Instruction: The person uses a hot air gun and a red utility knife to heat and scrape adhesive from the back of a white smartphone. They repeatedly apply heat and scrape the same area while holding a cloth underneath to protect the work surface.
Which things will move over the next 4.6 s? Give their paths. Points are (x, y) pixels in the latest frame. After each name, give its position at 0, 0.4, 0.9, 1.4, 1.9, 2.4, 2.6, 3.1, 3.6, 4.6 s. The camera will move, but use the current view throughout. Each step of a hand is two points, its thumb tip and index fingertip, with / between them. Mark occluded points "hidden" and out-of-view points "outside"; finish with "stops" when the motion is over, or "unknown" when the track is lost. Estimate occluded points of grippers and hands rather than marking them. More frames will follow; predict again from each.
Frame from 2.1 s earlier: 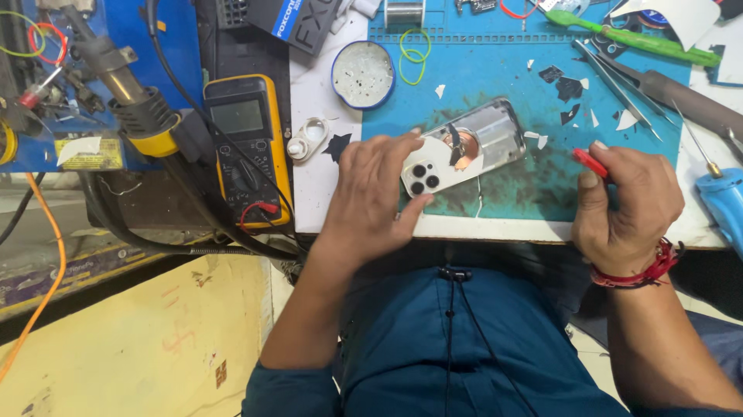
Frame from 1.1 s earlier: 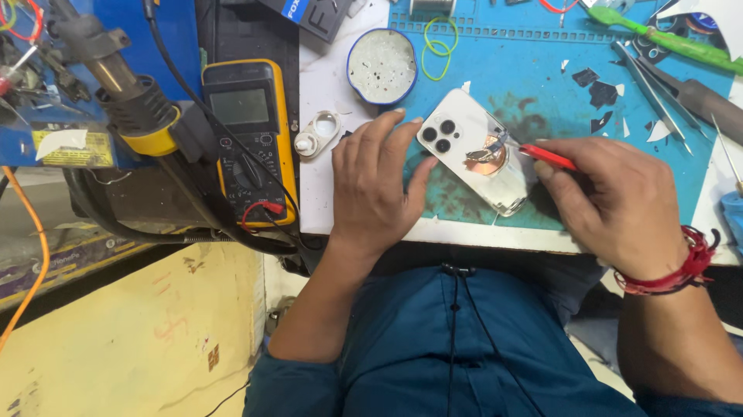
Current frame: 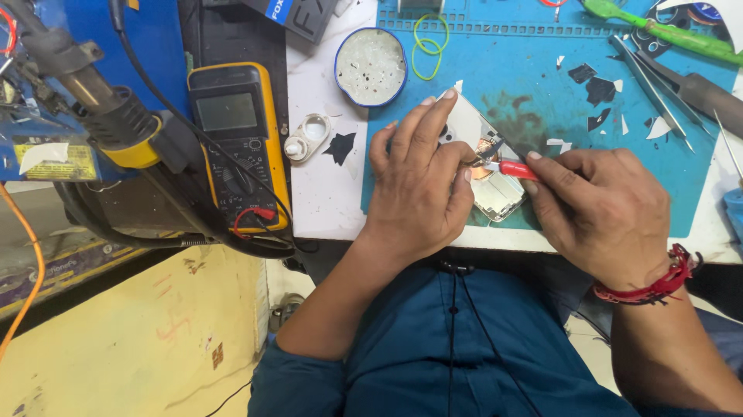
red utility knife: (534, 175) (535, 172) (612, 110) (633, 124) stops
metal tweezers: (654, 93) (654, 93) (654, 93) (636, 72) (698, 71) (522, 249) (520, 249) (635, 258) (593, 209) (568, 186)
right hand: (531, 183)/(531, 156) (534, 181)/(539, 155) (616, 135)/(624, 117) (650, 106)/(674, 103) (711, 126)/(712, 109) (561, 181)/(559, 169) (548, 235)/(523, 224) (571, 235)/(597, 222) (524, 199)/(550, 169) (506, 168)/(527, 162)

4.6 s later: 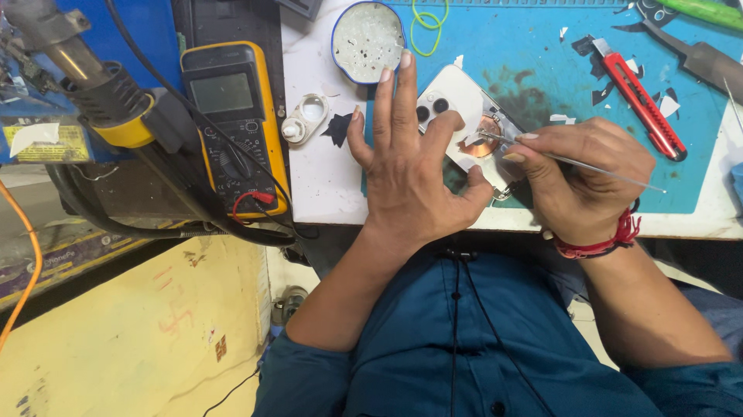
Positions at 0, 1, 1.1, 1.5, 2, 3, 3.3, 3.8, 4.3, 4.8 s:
metal tweezers: (575, 163) (691, 65) (685, 80) (672, 110) (639, 135) (586, 166) (584, 166) (592, 158) (604, 156) (603, 184)
curved dark adhesive scrap: (479, 137) (566, 40) (553, 61) stops
left hand: (473, 171)/(457, 132) (481, 170)/(466, 153) (483, 171)/(469, 152) (505, 182)/(489, 135) (519, 191)/(494, 132) (521, 190)/(491, 130) (524, 192)/(493, 130) (527, 188)/(493, 130) (525, 187)/(490, 110) (511, 184)/(498, 127)
right hand: (510, 147)/(533, 140) (623, 64)/(666, 38) (619, 70)/(664, 39) (605, 106)/(641, 79) (591, 119)/(628, 96) (544, 159)/(561, 140) (546, 154)/(559, 136) (556, 145)/(569, 128) (568, 140)/(588, 121) (558, 172)/(569, 154)

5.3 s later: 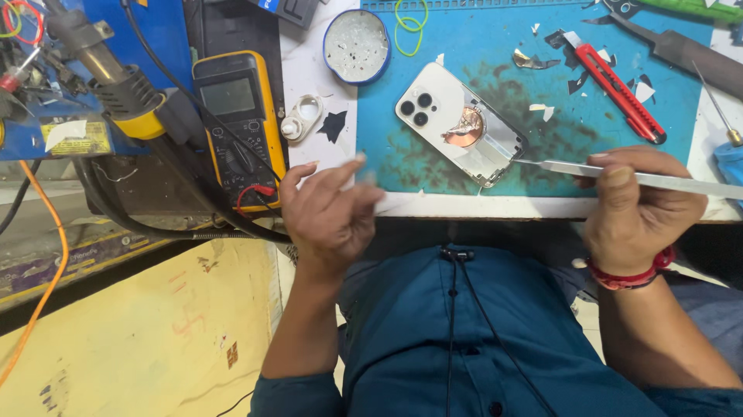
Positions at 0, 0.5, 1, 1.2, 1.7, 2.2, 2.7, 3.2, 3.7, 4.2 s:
white smartphone: (461, 125) (461, 125) (460, 114) (463, 110) (474, 89) stops
red utility knife: (616, 88) (616, 88) (616, 88) (616, 88) (616, 88) (616, 88) (631, 73) (699, 57) (563, 158) (435, 154)
metal tweezers: (633, 178) (605, 155) (572, 144) (557, 143) (600, 39) stops
black and yellow hot air gun: (137, 116) (137, 116) (137, 116) (137, 116) (137, 116) (137, 116) (137, 116) (151, 86) (96, 79) (438, 101)
left hand: (382, 184)/(370, 170) (450, 207)/(428, 185) (480, 201)/(424, 119) (482, 192)/(434, 136) (454, 166)/(429, 155) (452, 185)/(431, 186) (232, 189)/(189, 190) (231, 173)/(201, 174) (216, 187)/(186, 185) (396, 240)/(370, 223)
right hand: (612, 175)/(605, 166) (585, 146)/(565, 167) (546, 149)/(524, 147) (533, 153)/(526, 152) (534, 122)/(550, 101) (539, 118)/(546, 107) (640, 76)/(658, 72) (681, 68)/(672, 58) (527, 163)/(519, 150) (394, 177)/(394, 169)

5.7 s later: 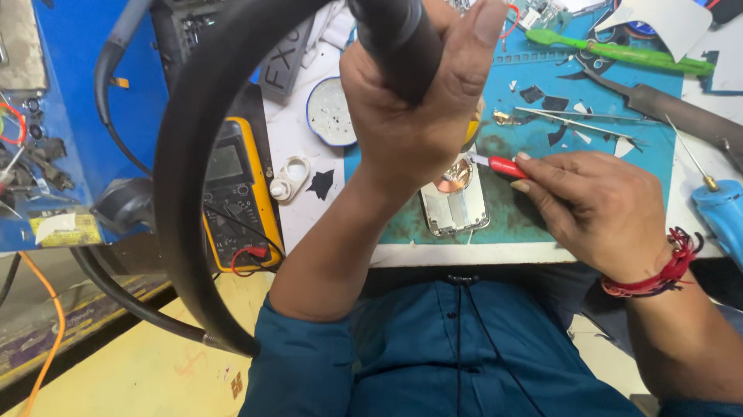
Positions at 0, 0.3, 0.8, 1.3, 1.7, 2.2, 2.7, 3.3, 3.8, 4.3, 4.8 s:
red utility knife: (520, 173) (519, 160) (518, 156) (515, 154) (512, 152) (513, 152) (511, 151) (511, 153) (509, 153) stops
black and yellow hot air gun: (424, 75) (418, 80) (411, 87) (417, 91) (416, 91) (417, 91) (416, 87) (414, 92) (413, 90) (410, 89) (402, 85)
left hand: (494, 30)/(480, 83) (492, 31)/(473, 78) (475, 37)/(456, 81) (487, 48)/(463, 88) (489, 45)/(468, 90) (491, 52)/(480, 80) (490, 54)/(487, 77) (484, 59)/(482, 87) (484, 54)/(487, 61) (483, 53)/(482, 65) (471, 55)/(468, 57)
right hand: (521, 186)/(520, 162) (522, 173)/(519, 151) (522, 171)/(518, 148) (523, 164)/(515, 143) (526, 169)/(509, 144) (532, 174)/(509, 143) (530, 172)/(508, 141) (533, 170)/(511, 145) (528, 171)/(508, 145) (509, 172)/(503, 139) (486, 252)/(429, 236)

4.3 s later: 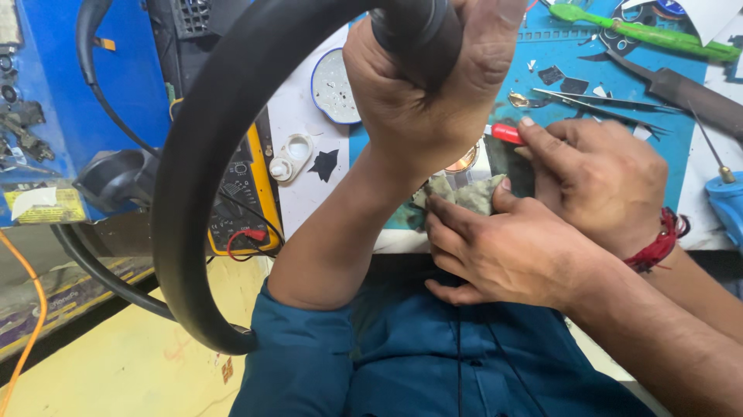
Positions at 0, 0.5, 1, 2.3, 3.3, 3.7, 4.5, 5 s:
black and yellow hot air gun: (427, 60) (419, 55) (415, 55) (409, 50) (405, 47) (400, 46) (400, 47) (412, 52)
left hand: (514, 20)/(510, 34) (501, 21)/(495, 24) (492, 15)/(479, 48) (479, 12)/(467, 48) (468, 2)/(465, 25) outside/(455, 35) (466, 2)/(460, 36) (486, 22)/(459, 72)
right hand: (521, 156)/(517, 121) (490, 239)/(432, 221) (488, 240)/(432, 225) (492, 234)/(434, 220) (494, 234)/(433, 231) (493, 235)/(435, 226) (489, 236)/(431, 218) (486, 241)/(428, 213)

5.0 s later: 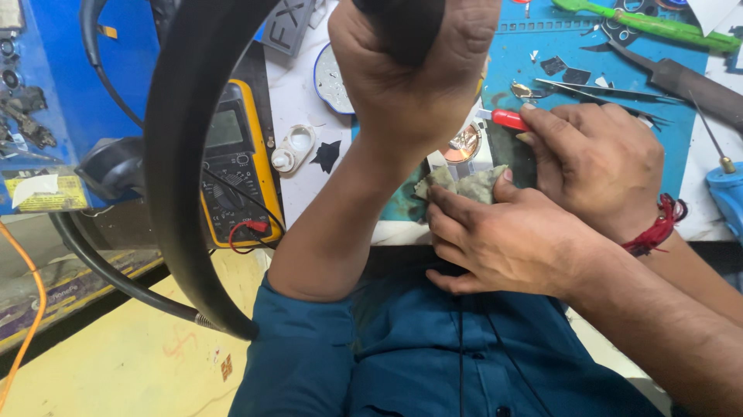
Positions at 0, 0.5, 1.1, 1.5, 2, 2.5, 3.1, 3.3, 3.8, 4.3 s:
black and yellow hot air gun: (416, 39) (436, 42) (437, 40) (443, 40) (430, 39) (415, 36) (420, 32) stops
left hand: (492, 8)/(464, 60) (520, 12)/(487, 65) (522, 12)/(490, 59) (525, 14)/(489, 66) (514, 12)/(486, 55) (496, 10)/(482, 38) outside/(485, 32) (505, 2)/(488, 32) (506, 2)/(486, 33) (506, 1)/(483, 40)

